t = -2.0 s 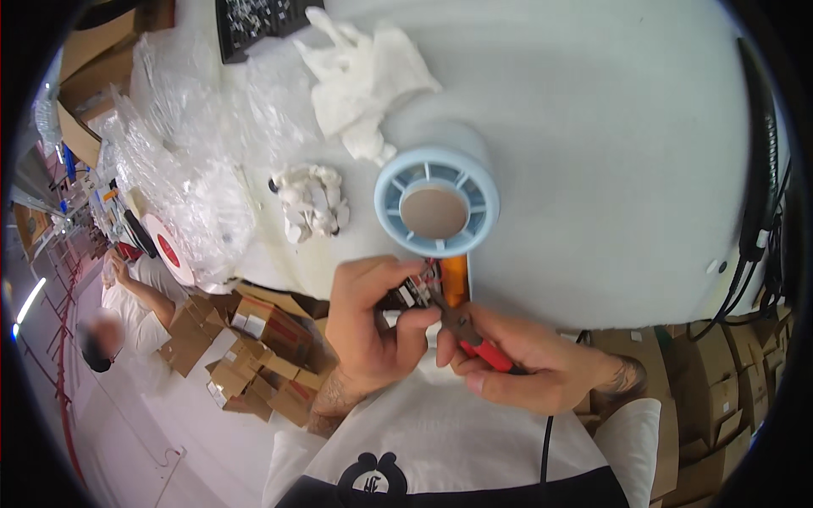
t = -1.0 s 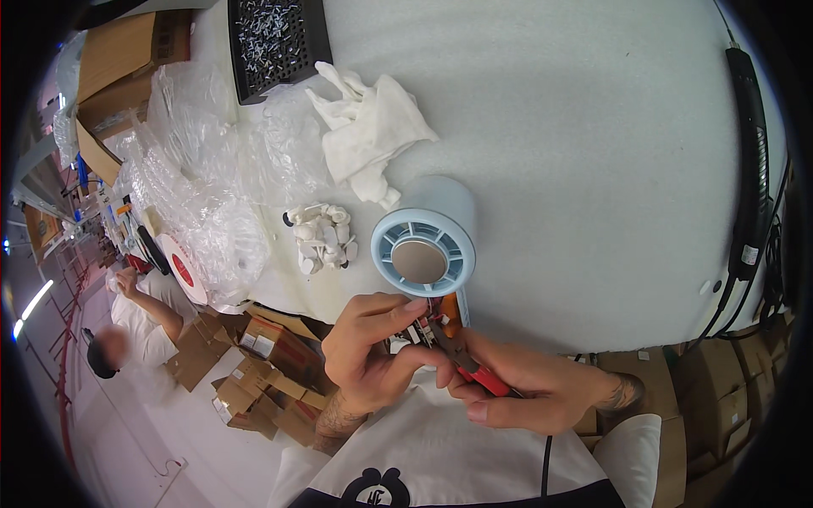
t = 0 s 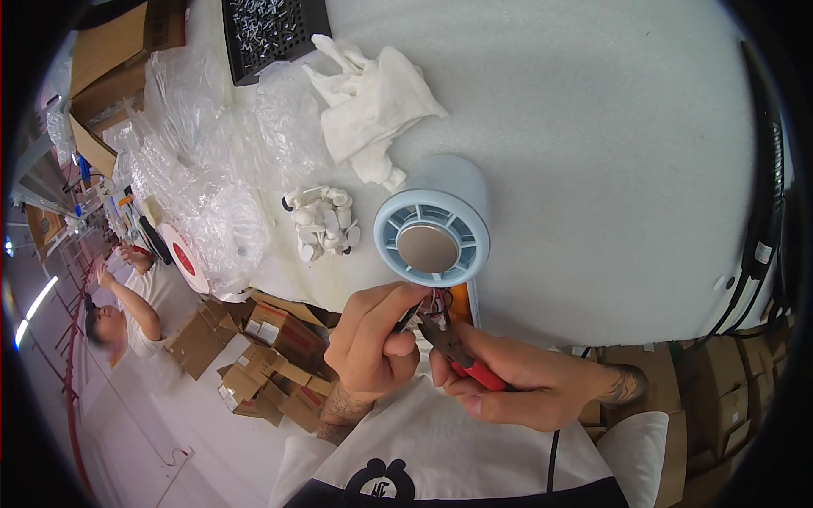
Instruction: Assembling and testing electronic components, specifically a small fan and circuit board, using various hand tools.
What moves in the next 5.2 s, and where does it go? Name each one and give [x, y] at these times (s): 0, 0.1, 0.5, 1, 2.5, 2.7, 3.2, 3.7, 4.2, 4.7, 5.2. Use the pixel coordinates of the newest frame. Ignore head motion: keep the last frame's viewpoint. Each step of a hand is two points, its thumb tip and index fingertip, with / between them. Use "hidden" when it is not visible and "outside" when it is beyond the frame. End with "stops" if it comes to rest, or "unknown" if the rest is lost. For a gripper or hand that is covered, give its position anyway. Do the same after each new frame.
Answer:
red-handled cutting pliers: [462, 357] [461, 357] [466, 361] [458, 365] [466, 349] [465, 349] [494, 412] [688, 178] [685, 204] stops
small black circuit board: [408, 317] [407, 315] [398, 302] [398, 314] [411, 320] [404, 321] [373, 334] [369, 357] [366, 380] [262, 145] [99, 179]
left hand: [423, 334]/[411, 283] [417, 327]/[409, 279] [389, 300]/[404, 273] [414, 330]/[399, 280] [432, 344]/[408, 287] [404, 332]/[396, 285] [373, 329]/[371, 311] [457, 392]/[453, 390] [357, 413]/[317, 393] [164, 266]/[173, 245] [147, 194]/[163, 184]
right hand: [467, 412]/[438, 381] [467, 410]/[438, 381] [478, 417]/[446, 384] [464, 423]/[438, 379] [473, 404]/[438, 364] [473, 405]/[437, 366] [492, 434]/[467, 388] [679, 183]/[710, 145] [409, 364]/[382, 343] [256, 149]/[257, 135] [93, 193]/[102, 168]

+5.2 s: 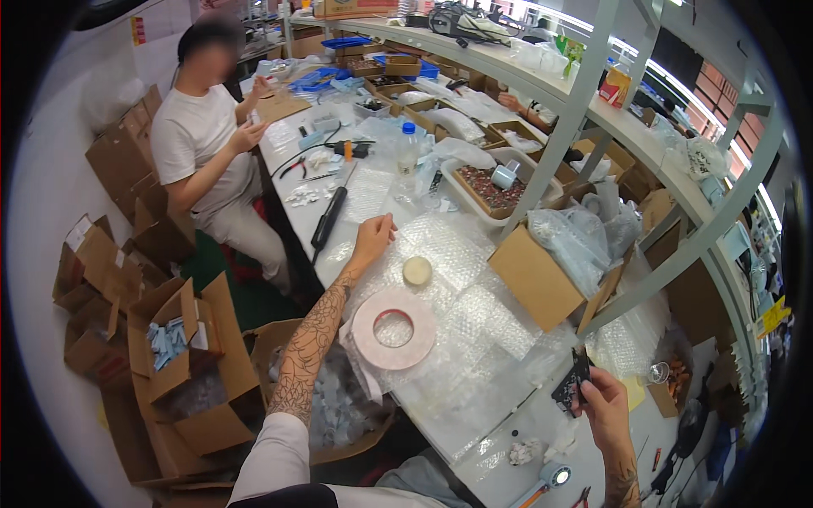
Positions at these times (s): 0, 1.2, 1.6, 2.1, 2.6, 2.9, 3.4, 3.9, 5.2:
light blue handheld fan: [551, 479] [551, 479] [551, 479] [551, 479] [551, 479] [553, 467] [535, 494] [540, 502] outside
orange and black screwdriver: [657, 458] [657, 458] [657, 458] [657, 458] [657, 458] [657, 458] [651, 455] outside outside
orange cylindrical battery: [530, 498] [530, 498] [530, 498] [530, 498] [530, 498] [531, 499] [532, 500] [533, 502] outside
left hand: [390, 216]/[393, 232] [400, 224]/[395, 237] [389, 220]/[386, 233] [399, 288]/[404, 308] [519, 504]/[531, 506] [518, 503]/[538, 505] [534, 505]/[547, 493] outside/[555, 496] outside/[561, 504]
right hand: [585, 384]/[579, 373] [382, 212]/[380, 214] [551, 454]/[545, 447] outside outside outside [648, 462]/[652, 460] outside/[613, 505] outside

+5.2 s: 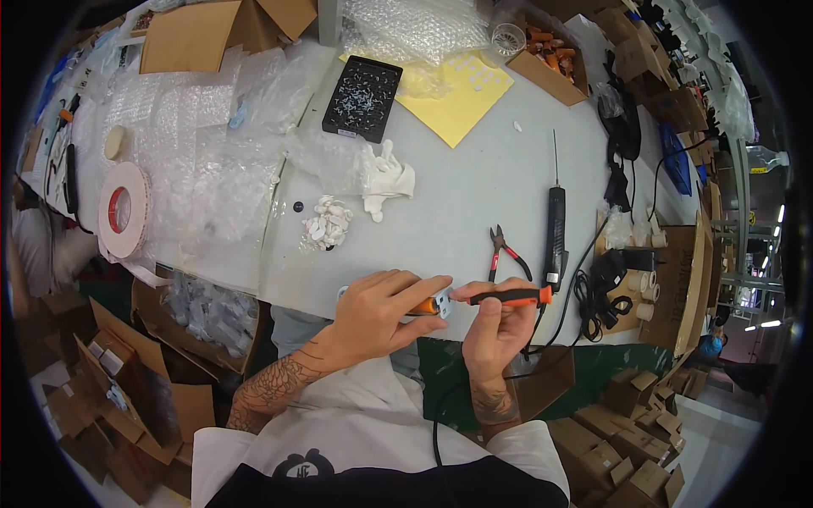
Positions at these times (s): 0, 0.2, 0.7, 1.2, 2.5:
light blue handheld fan: [413, 304] [413, 300] [410, 302] [410, 311] [414, 270]
orange and black screwdriver: [503, 296] [505, 286] [513, 295] [488, 184] [488, 184]
orange cylindrical battery: [423, 306] [425, 300] [426, 306] [413, 313] [320, 321]
left hand: [444, 319]/[445, 279] [442, 310]/[445, 277] [433, 301]/[437, 281] [413, 314]/[422, 297] [284, 345]/[283, 307]
right hand: [487, 300]/[497, 288] [497, 287]/[496, 278] [515, 291]/[515, 282] [472, 241]/[469, 221] [482, 270]/[454, 273]

